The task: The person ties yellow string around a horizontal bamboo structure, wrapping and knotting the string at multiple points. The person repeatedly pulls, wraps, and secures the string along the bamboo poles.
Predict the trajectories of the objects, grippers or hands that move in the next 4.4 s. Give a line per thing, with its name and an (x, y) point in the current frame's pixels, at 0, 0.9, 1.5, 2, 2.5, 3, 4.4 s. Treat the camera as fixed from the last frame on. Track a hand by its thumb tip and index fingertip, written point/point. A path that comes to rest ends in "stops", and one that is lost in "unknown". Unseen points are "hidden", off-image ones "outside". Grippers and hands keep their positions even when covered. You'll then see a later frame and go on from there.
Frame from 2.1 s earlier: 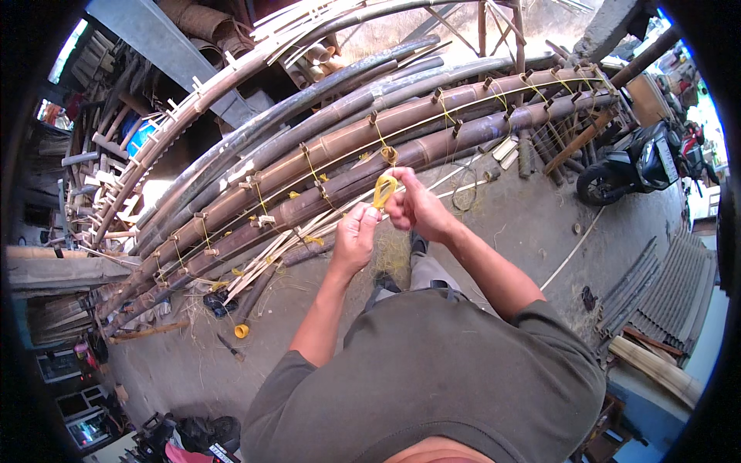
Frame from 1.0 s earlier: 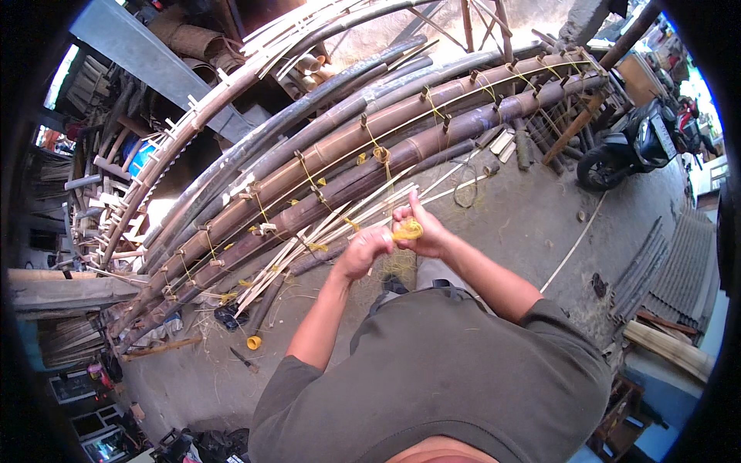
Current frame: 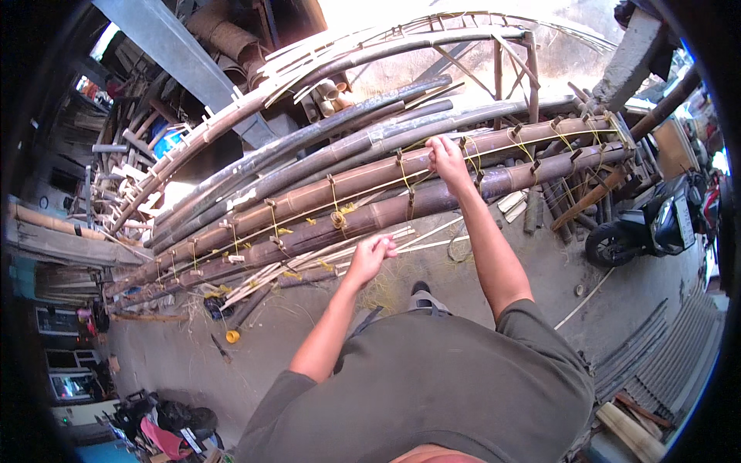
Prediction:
yellow string: (406, 179) (419, 221) (423, 243) (414, 269) (408, 261) (407, 260) (339, 278)
left hand: (386, 240)/(391, 236) (440, 269)/(441, 247) (424, 266)/(430, 256) (425, 263)/(448, 274) (418, 245)/(429, 237) (414, 255)/(409, 238) (357, 264)/(361, 266)
right hand: (434, 141)/(424, 146) (470, 281)/(465, 293) (459, 250)/(455, 266) (451, 260)/(447, 266) (438, 289)/(438, 296) (437, 281)/(435, 294) (369, 258)/(339, 243)

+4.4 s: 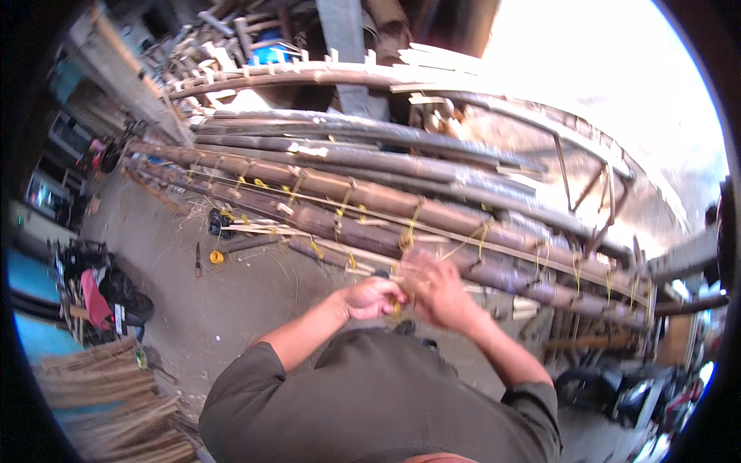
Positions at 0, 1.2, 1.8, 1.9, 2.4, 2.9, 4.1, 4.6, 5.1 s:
yellow string: (396, 306) (392, 241) (394, 240) (393, 242) (388, 257) (386, 255) (459, 251) (480, 243) hidden
left hand: (400, 291)/(403, 296) (385, 229)/(398, 233) (390, 243)/(405, 247) (391, 245)/(403, 251) (381, 247)/(394, 248) (380, 247)/(392, 250) (447, 258)/(451, 265) (460, 247)/(451, 258) (451, 269)/(447, 278)
right hand: (419, 296)/(406, 270) (395, 272)/(404, 251) (403, 260)/(403, 263) (401, 258)/(401, 263) (417, 246)/(420, 244) (418, 238)/(420, 236) (485, 239)/(468, 247) (487, 265)/(455, 267) (464, 255)/(452, 249)

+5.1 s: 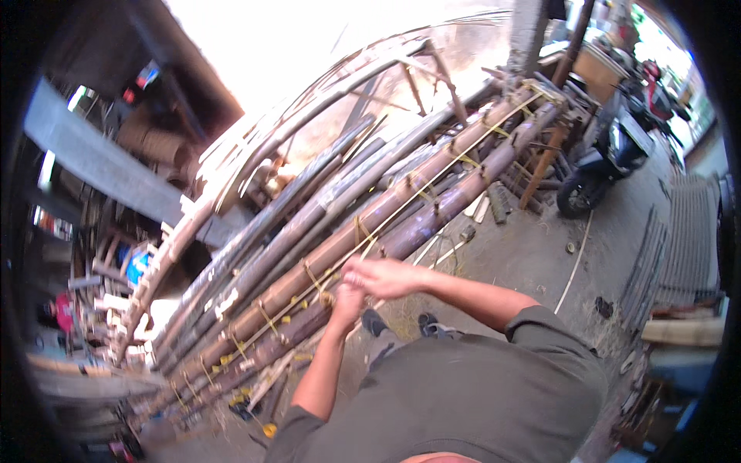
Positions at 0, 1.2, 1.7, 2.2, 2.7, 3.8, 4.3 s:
yellow string: hidden hidden (393, 327) (419, 365) (415, 358) (441, 348) (432, 340)
left hand: (369, 281)/(375, 288) (324, 243)/(314, 232) (388, 323)/(396, 321) (433, 355)/(451, 348) (430, 353)/(444, 340) (461, 330)/(464, 316) (446, 326)/(429, 306)
right hand: (355, 271)/(350, 272) (405, 289)/(415, 269) (406, 361)/(410, 365) (454, 369)/(454, 373) (458, 356)/(456, 364) (478, 331)/(479, 337) (483, 331)/(482, 338)

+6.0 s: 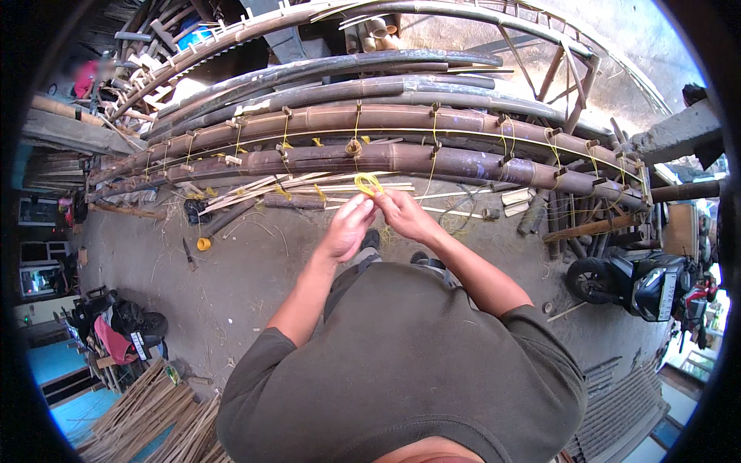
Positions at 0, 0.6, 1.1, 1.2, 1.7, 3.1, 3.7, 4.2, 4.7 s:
yellow string: (368, 185) (339, 183) (336, 175) (335, 171) (364, 155) (441, 232) (439, 216) (412, 238) hidden
yellow string: (507, 137) (507, 137) (507, 137) (507, 137) (507, 137) (507, 137) (507, 137) (510, 145) (477, 186)
left hand: (366, 201)/(378, 192) (336, 179)/(345, 179) (333, 169)/(343, 168) (331, 164)/(340, 166) (366, 157)/(375, 165) (422, 220)/(414, 228) (419, 205)/(412, 215) (411, 229)/(414, 219) (485, 182)/(489, 193)
right hand: (379, 196)/(374, 204) (369, 147)/(374, 149) (358, 148)/(361, 145) (358, 157)/(361, 155) (356, 180)/(359, 142) (450, 162)/(427, 187) (464, 170)/(431, 184) (524, 151)/(527, 158) (463, 242)/(454, 255)

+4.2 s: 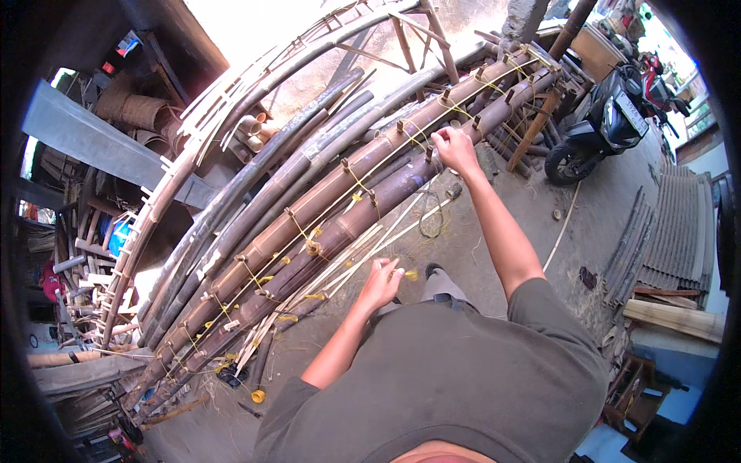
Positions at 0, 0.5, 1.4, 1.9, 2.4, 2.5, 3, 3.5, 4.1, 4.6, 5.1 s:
yellow string: (410, 274) hidden hidden hidden hidden hidden hidden hidden hidden hidden (413, 223)
yellow string: (419, 139) (423, 196) (448, 180) (456, 191) (448, 201) (457, 199) (442, 206) (452, 214) (458, 199) (450, 209) (460, 224)
left hand: (403, 269)/(399, 259) (425, 188)/(436, 192) (457, 197)/(433, 168) (472, 168)/(477, 166) (462, 199)/(444, 185) (469, 170)/(472, 170) (455, 206)/(437, 190) (468, 194)/(477, 199) (471, 183)/(484, 218) (465, 193)/(475, 216) (465, 222)/(460, 229)
right hand: (433, 134)/(440, 136) (448, 250)/(450, 264) (534, 187)/(532, 198) (488, 210)/(489, 218) (495, 201)/(498, 215) (487, 212)/(489, 221) (487, 206)/(490, 218) (476, 177)/(480, 189) (493, 176)/(497, 178) (463, 163)/(469, 173) (490, 184)/(499, 192)

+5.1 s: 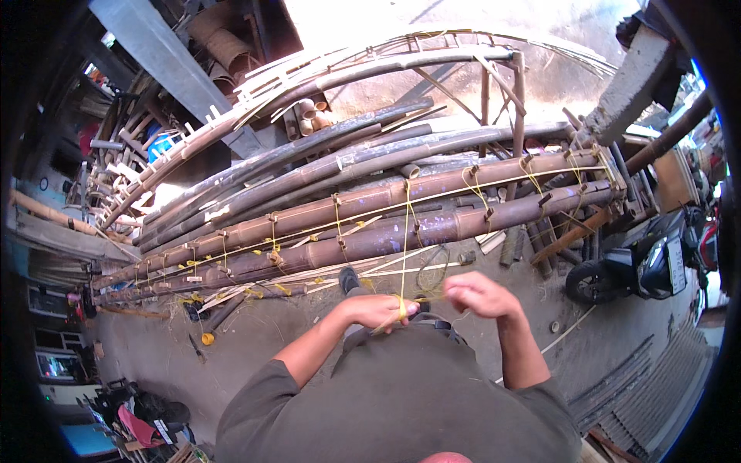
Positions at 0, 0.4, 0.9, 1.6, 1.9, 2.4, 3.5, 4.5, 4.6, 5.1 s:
yellow string: (403, 310) (351, 258) (359, 251) (359, 266) (381, 267) (389, 268) (393, 259) (404, 264) stops
left hand: (413, 310)/(412, 311) (367, 238)/(394, 258) (373, 233)/(401, 250) (380, 262)/(392, 260) (407, 267)/(413, 253) (412, 270)/(413, 269) (412, 250)/(415, 255) (433, 264)/(435, 259) stops
right hand: (450, 293)/(456, 305) (492, 274)/(490, 278) (434, 269)/(428, 280) (439, 261)/(437, 264) (431, 260)/(428, 263) (423, 266)/(420, 269) (410, 285)/(408, 278) (439, 259)/(433, 259) (438, 258)/(433, 258) (444, 253)/(444, 249)

